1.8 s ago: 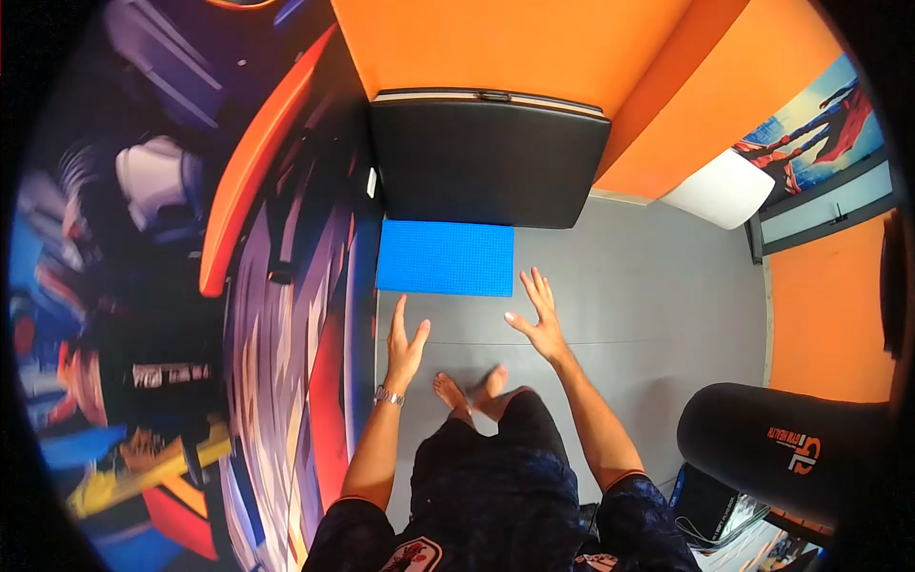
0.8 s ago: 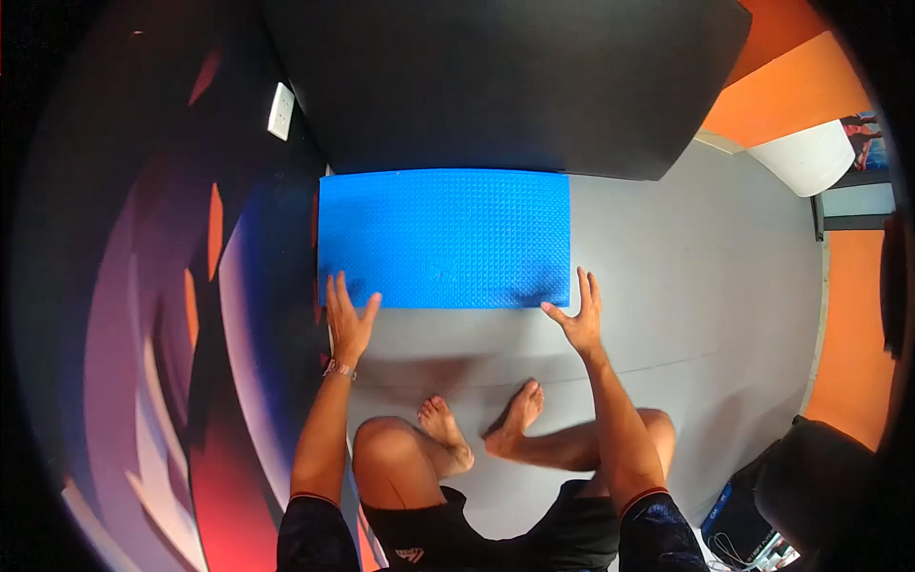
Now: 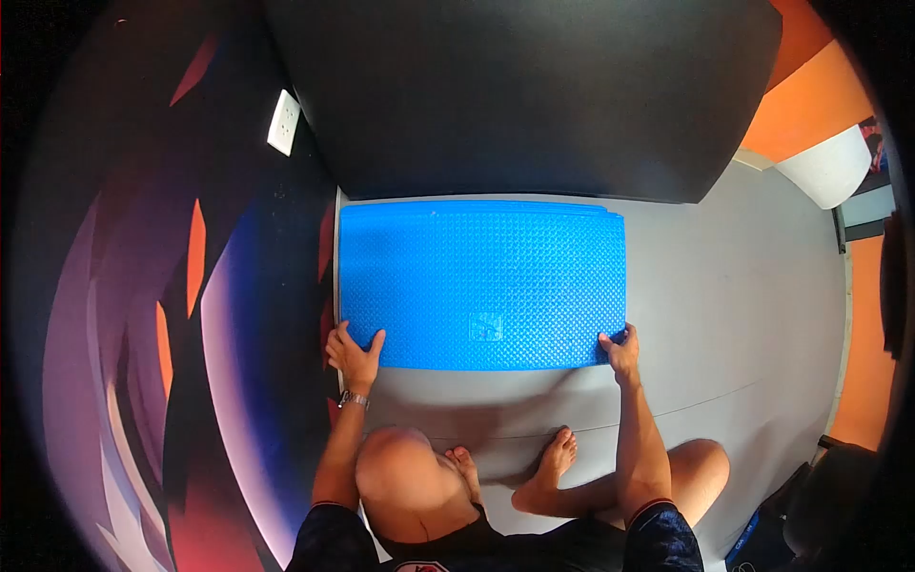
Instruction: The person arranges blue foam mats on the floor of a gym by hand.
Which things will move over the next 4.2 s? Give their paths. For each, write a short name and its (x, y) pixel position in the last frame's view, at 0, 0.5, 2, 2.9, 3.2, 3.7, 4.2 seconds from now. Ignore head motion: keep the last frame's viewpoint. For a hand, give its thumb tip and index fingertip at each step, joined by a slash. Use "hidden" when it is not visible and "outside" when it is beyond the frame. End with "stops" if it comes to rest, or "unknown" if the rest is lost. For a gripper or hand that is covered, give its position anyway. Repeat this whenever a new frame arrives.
blue folding foam mat: (483, 287) (501, 310) hidden hidden hidden hidden hidden
left hand: (385, 335)/(342, 322) (387, 358)/(355, 343) unknown
right hand: (600, 336)/(619, 323) (622, 353)/(639, 341) unknown

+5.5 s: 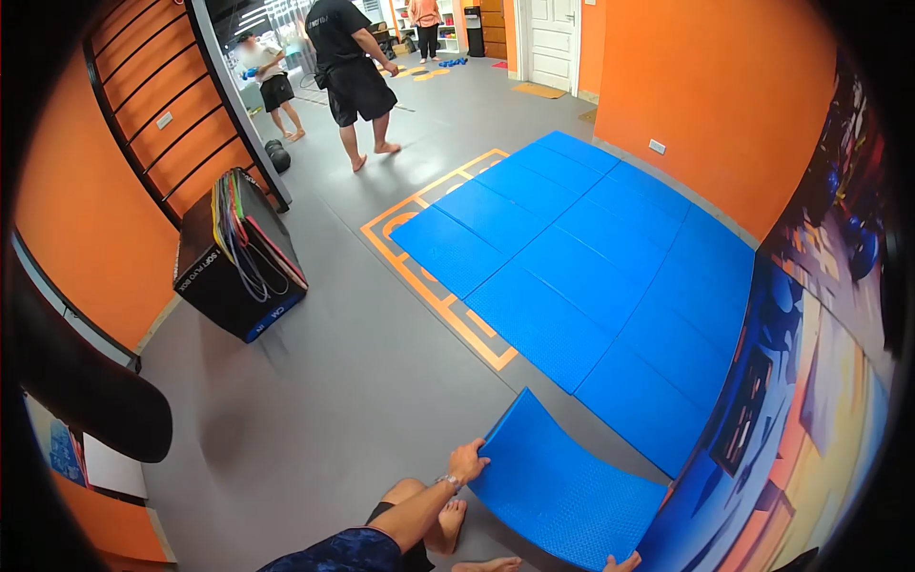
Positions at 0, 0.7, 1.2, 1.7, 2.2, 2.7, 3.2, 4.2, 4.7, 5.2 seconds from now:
blue folding foam mat: (565, 493) (571, 474) (580, 499) (581, 544) outside outside outside outside outside outside
left hand: (490, 459)/(484, 444) (504, 458)/(498, 450) (507, 473)/(505, 455) (456, 520)/(465, 484) outside outside outside outside outside outside
right hand: (608, 556)/(632, 551) (605, 537)/(620, 538) (652, 565)/(664, 555) outside unknown

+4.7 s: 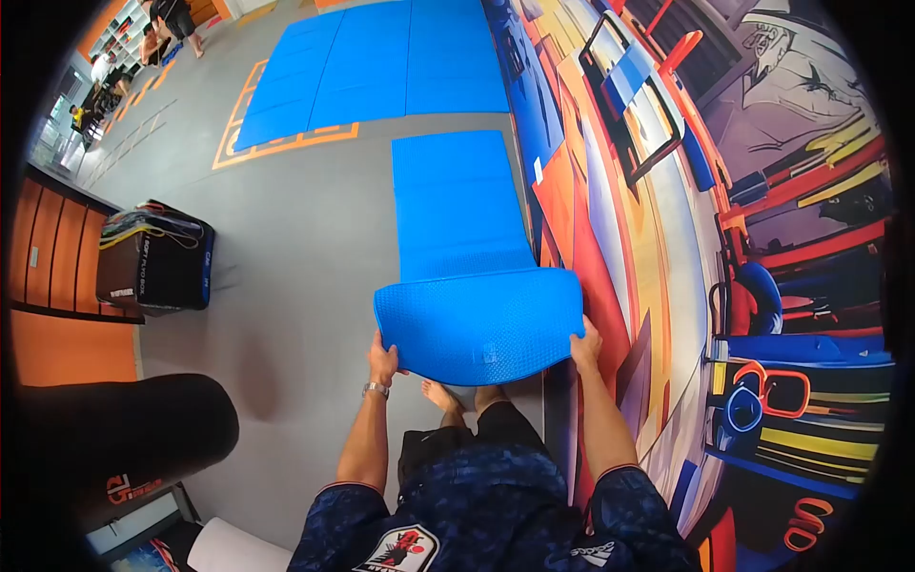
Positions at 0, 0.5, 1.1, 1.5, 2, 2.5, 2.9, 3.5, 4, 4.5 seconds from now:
blue folding foam mat: (467, 257) (475, 295) (475, 302) (468, 312) (468, 309) (469, 298) (470, 298) (467, 300) (459, 241) (459, 241)
left hand: (394, 347)/(384, 328) (409, 383)/(400, 366) (410, 404)/(402, 389) (412, 422)/(405, 408) (425, 420)/(421, 406) (422, 406)/(417, 393) (417, 414)/(407, 403) (420, 415)/(404, 402) (440, 412)/(418, 395) (446, 431)/(429, 416)
right hand: (574, 337)/(580, 315) (563, 387)/(568, 368) (552, 413)/(560, 395) (545, 424)/(550, 405) (541, 423)/(543, 404) (532, 415)/(538, 399) (535, 415)/(541, 400) (533, 421)/(543, 404) (525, 421)/(530, 404) (526, 443)/(541, 424)

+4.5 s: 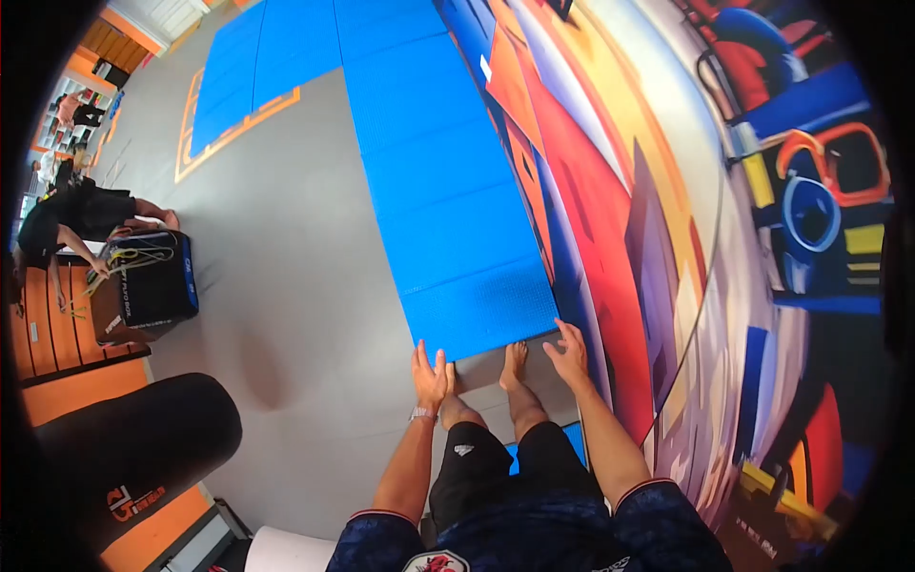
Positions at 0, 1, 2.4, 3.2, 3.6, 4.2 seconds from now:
blue folding foam mat: (550, 446) (550, 446) (550, 446) (550, 446) (550, 446) (524, 458)
left hand: (444, 350)/(421, 338) (515, 466)/(521, 432) (587, 532)/(608, 520) (583, 499)/(597, 490) (571, 465)/(585, 463) (569, 440)/(577, 431)
right hand: (547, 347)/(558, 319) (528, 529)/(556, 527) (483, 562)/outside (460, 526)/(440, 527) (470, 500)/(454, 502) (472, 462)/(455, 465)

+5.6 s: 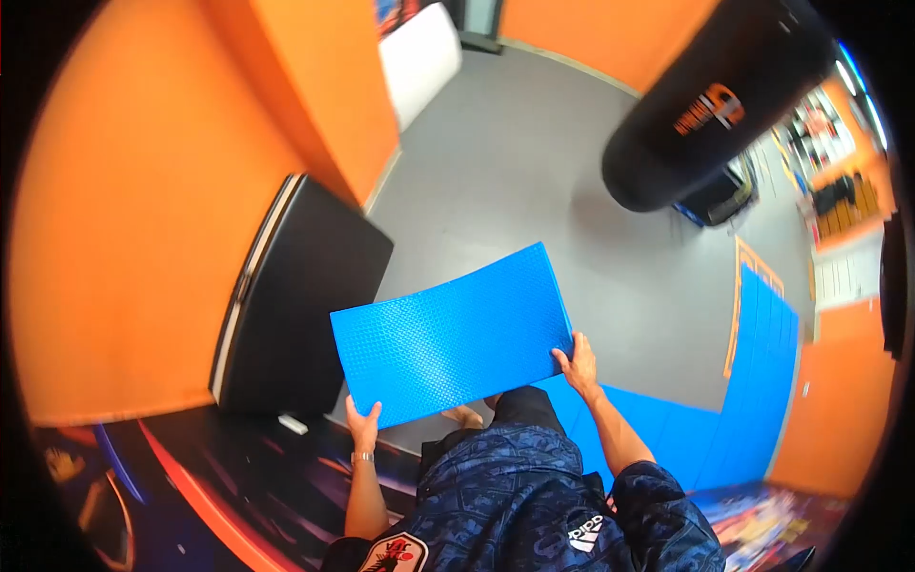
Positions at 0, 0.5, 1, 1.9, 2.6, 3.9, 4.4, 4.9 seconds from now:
blue folding foam mat: (455, 343) (601, 316) (669, 295) (726, 318) (762, 331) (770, 362) (742, 365) (729, 366)
left hand: (380, 403)/(362, 391) (527, 301)/(519, 278) (627, 248)/(626, 230) (720, 256)/(726, 249) (757, 277)/(760, 271) (779, 323)/(781, 318) (753, 333)/(754, 328) (736, 334)/(737, 330)
right hand: (556, 349)/(572, 332) (650, 374)/(666, 371) (685, 366)/(697, 375) (713, 379)/(717, 393) (756, 384)/(757, 395) (768, 401)/(765, 407) (740, 397)/(737, 401) (725, 397)/(723, 402)

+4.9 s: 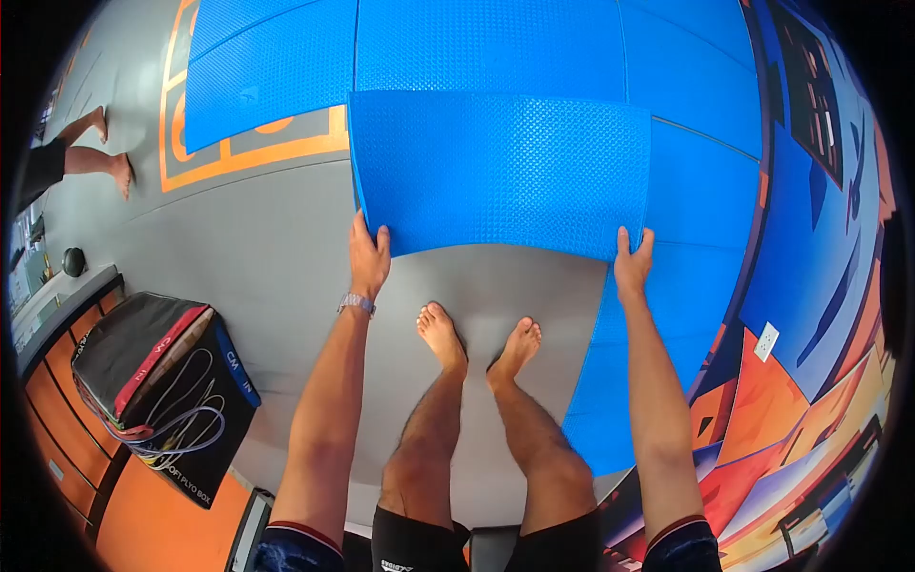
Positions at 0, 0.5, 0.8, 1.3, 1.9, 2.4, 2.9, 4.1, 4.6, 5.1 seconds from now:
blue folding foam mat: (499, 172) (511, 187) (533, 261) (548, 475) outside outside outside outside outside outside
left hand: (382, 227)/(365, 210) (371, 244)/(357, 226) (335, 330)/(314, 299) (304, 501)/(277, 477) outside/(271, 571) outside outside outside outside outside
right hand: (624, 229)/(637, 229) (645, 239)/(668, 222) (702, 319)/(723, 296) (728, 454)/(756, 423) (730, 558)/(765, 524) outside outside outside outside outside

